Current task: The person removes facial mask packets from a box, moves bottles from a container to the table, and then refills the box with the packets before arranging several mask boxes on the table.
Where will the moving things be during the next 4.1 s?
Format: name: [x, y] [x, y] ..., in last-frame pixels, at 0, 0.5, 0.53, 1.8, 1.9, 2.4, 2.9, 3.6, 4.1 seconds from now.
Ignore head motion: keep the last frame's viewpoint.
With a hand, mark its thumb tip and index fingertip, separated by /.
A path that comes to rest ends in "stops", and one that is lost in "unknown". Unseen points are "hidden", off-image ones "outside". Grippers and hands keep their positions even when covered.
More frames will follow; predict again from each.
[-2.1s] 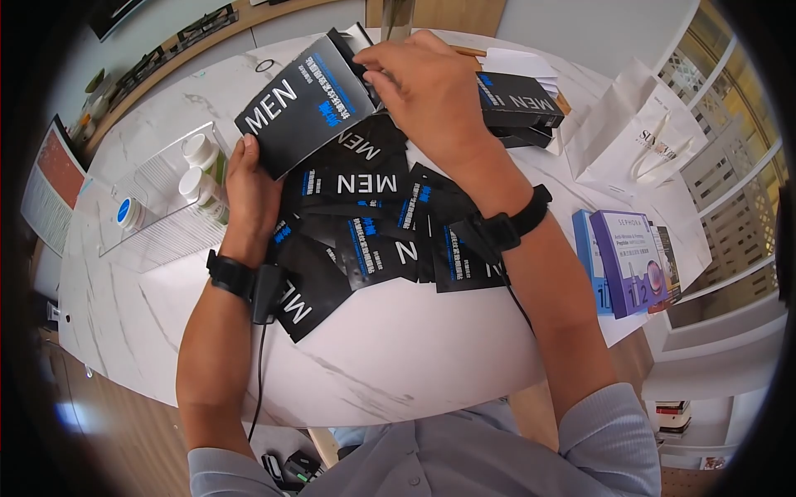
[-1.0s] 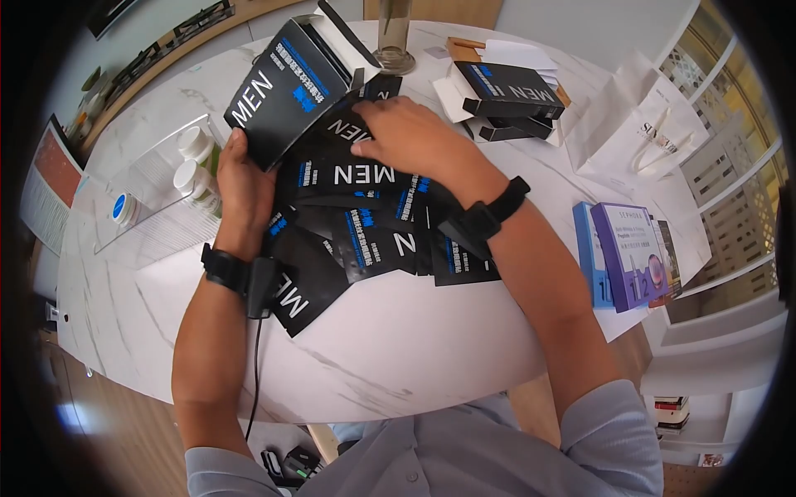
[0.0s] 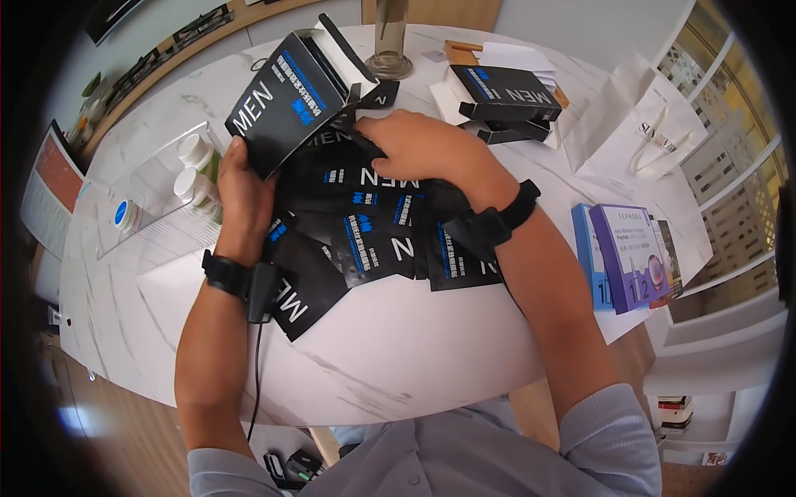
black MEN mask packet: [357, 129] [404, 60] [403, 39] [365, 43] [362, 45] [343, 68] [322, 73] [342, 73] [335, 80]
right hand: [381, 163]/[362, 137] [451, 47]/[419, 38] [456, 36]/[423, 22] [431, 25]/[413, 8] [424, 27]/[411, 10] [405, 47]/[386, 32] [400, 48]/[370, 31] [362, 72]/[357, 48] [351, 87]/[342, 67]

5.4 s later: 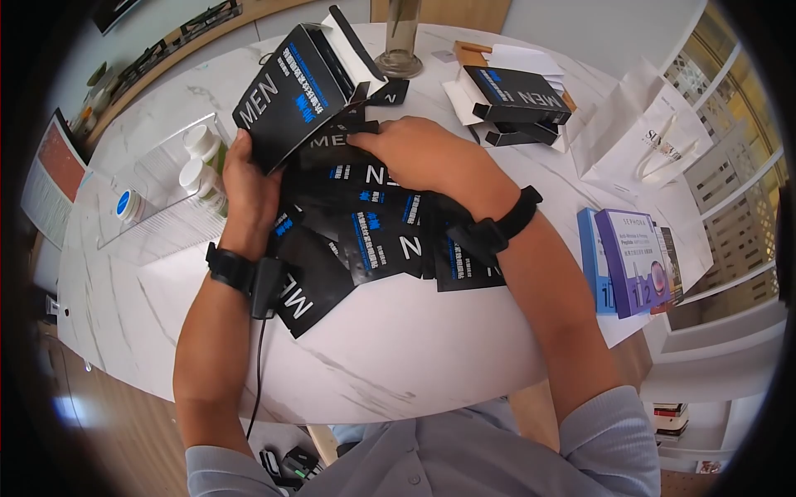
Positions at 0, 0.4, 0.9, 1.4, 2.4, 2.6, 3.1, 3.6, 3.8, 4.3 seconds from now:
black MEN mask packet: [348, 142] [418, 15] [413, 31] [407, 39] [336, 69] [340, 76] [324, 80] hidden hidden hidden
black MEN mask packet: [377, 175] [377, 175] [377, 175] [377, 175] [377, 175] [377, 175] [377, 175] [377, 175] [386, 177] [414, 104]
left hand: [241, 130]/[259, 118] [246, 129]/[265, 119] [247, 129]/[269, 119] [249, 129]/[272, 120] [251, 129]/[274, 121] [251, 129]/[275, 120] [251, 129]/[273, 121] [246, 131]/[266, 120] stops
right hand: [388, 161]/[364, 143] [480, 41]/[461, 15] [484, 23]/outside [467, 24]/[443, 1] [393, 36]/[375, 20] [389, 68]/[378, 59] [368, 80]/[353, 73] [403, 91]/[402, 78] [396, 186]/[396, 144] [427, 76]/[428, 55]

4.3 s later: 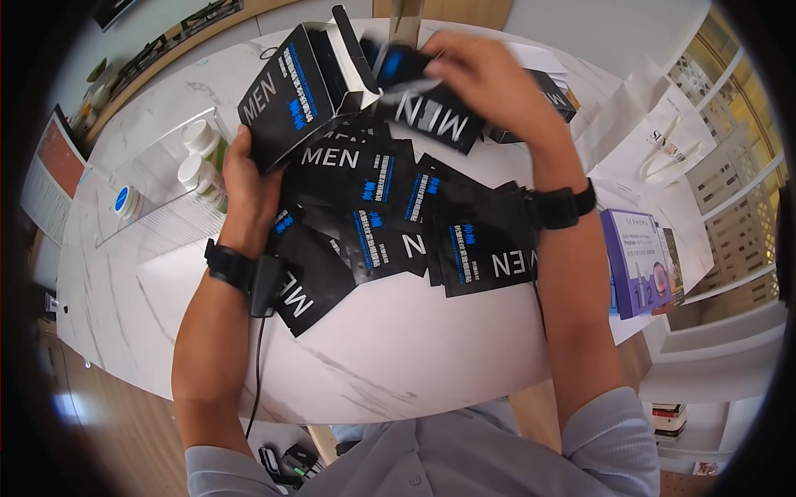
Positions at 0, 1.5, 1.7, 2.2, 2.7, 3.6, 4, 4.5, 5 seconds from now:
black MEN mask box: [290, 96] [316, 113] [318, 114] [323, 118] [327, 123] [315, 115] [321, 114] [325, 114] [294, 101]
black MEN mask packet: [420, 99] [457, 116] [453, 116] [462, 123] [462, 133] [407, 104] [399, 105] [402, 111] hidden
left hand: [243, 127]/[264, 116] [252, 120]/[275, 112] [252, 120]/[275, 113] [256, 119]/[279, 114] [258, 119]/[282, 114] [250, 121]/[272, 113] [252, 119]/[277, 111] [253, 120]/[277, 111] [243, 123]/[266, 111]
right hand: [432, 72]/[433, 50] [456, 82]/[442, 66] [455, 79]/[441, 69] [467, 88]/[439, 72] [467, 104]/[416, 72] [452, 87]/[460, 72] [397, 83]/[404, 73] [397, 86]/[400, 74] [386, 153]/[402, 129]

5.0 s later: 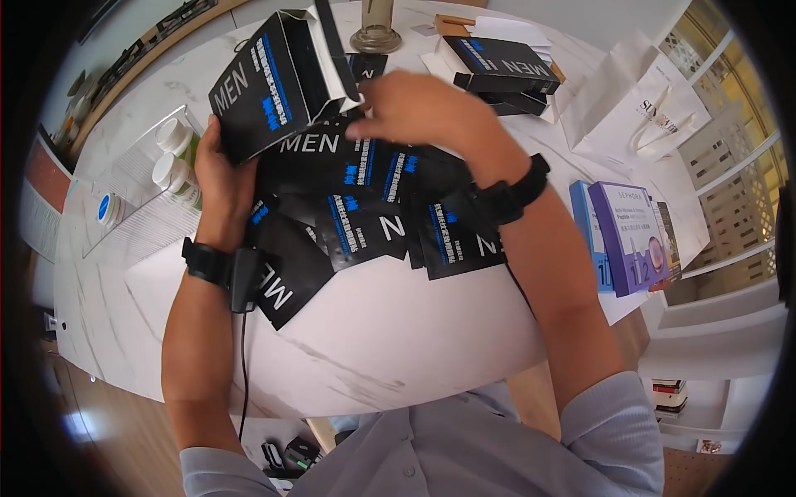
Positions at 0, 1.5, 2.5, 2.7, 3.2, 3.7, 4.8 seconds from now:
black MEN mask box: [264, 89] [270, 92] [275, 93] [276, 93] [277, 95] [281, 97] [286, 103]
black MEN mask packet: [327, 158] [412, 36] [410, 41] [411, 44] [416, 64] [413, 72] [401, 85]
right hand: [358, 133]/[375, 108] [463, 23]/[441, 1] [459, 35]/[438, 11] [460, 32]/[440, 13] [456, 52]/[432, 27] [462, 58]/[424, 29] [443, 66]/[410, 40]

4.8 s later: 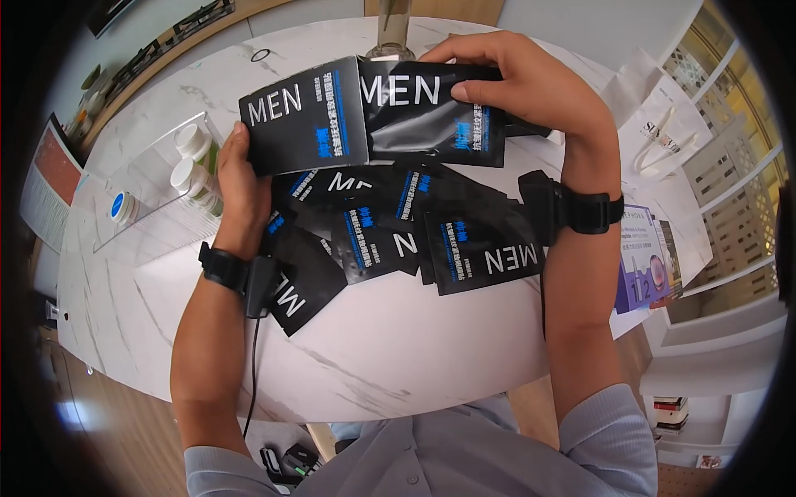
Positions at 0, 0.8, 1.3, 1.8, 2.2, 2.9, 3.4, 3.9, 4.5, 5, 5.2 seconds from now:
black MEN mask box: [305, 117] [306, 116] [310, 117] [307, 112] [306, 112] [290, 109] [288, 110] [293, 101] [285, 99] stops
black MEN mask packet: [423, 113] [387, 108] [377, 106] [371, 100] hidden hidden hidden hidden hidden hidden hidden
black MEN mask packet: [449, 196] [449, 196] [449, 196] [449, 196] [449, 196] [445, 195] [435, 178] [414, 25] [390, 29] [392, 38] [391, 39]
left hand: [238, 125]/[261, 117] [240, 125]/[262, 118] [240, 124]/[265, 116] [239, 124]/[263, 115] [241, 120]/[265, 113] [233, 125]/[257, 116] [235, 125]/[256, 115] [231, 126]/[252, 115] [226, 129]/[244, 118] stops
right hand: [459, 91]/[428, 64] [416, 77]/[407, 58] [381, 82]/[384, 63] [372, 82]/[373, 68] [376, 78]/[377, 69] [411, 193]/[401, 158] [406, 129]/[399, 121] outside [466, 14]/[460, 17] [463, 27]/[458, 23] [458, 29]/[453, 24]

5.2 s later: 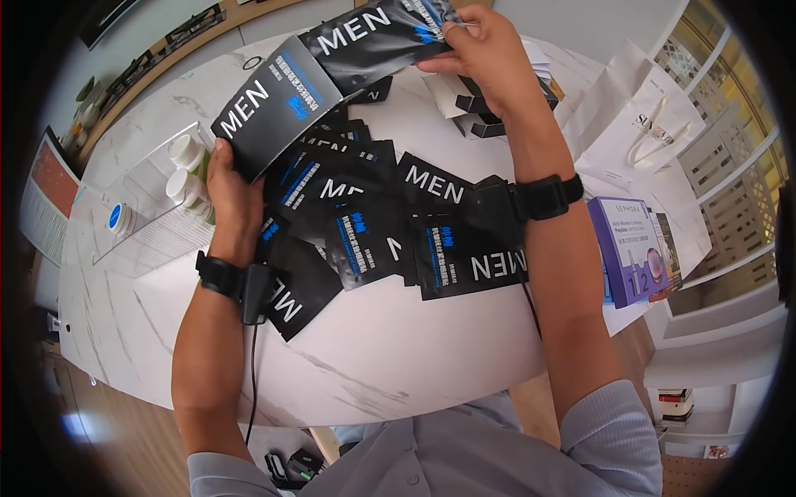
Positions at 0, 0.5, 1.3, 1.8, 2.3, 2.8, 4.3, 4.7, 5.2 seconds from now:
black MEN mask box: [276, 108] [282, 111] [288, 113] [289, 109] [286, 108] [285, 110] [278, 47] [165, 87] [86, 137]
black MEN mask packet: [376, 43] [367, 56] [351, 76] hidden hidden hidden hidden hidden hidden
left hand: [217, 139]/[237, 127] [221, 137]/[240, 126] [224, 135]/[243, 125] [228, 133]/[250, 122] [231, 132]/[256, 120] [234, 133]/[258, 122] [216, 71]/[241, 31] [103, 102]/[112, 59] unknown
right hand: [443, 30]/[438, 25] [433, 38]/[427, 35] [386, 71]/[388, 59] [358, 76]/[353, 48] [337, 134]/[323, 42] [331, 128]/[319, 57] outside [247, 122]/[229, 60] [136, 167]/[142, 131]

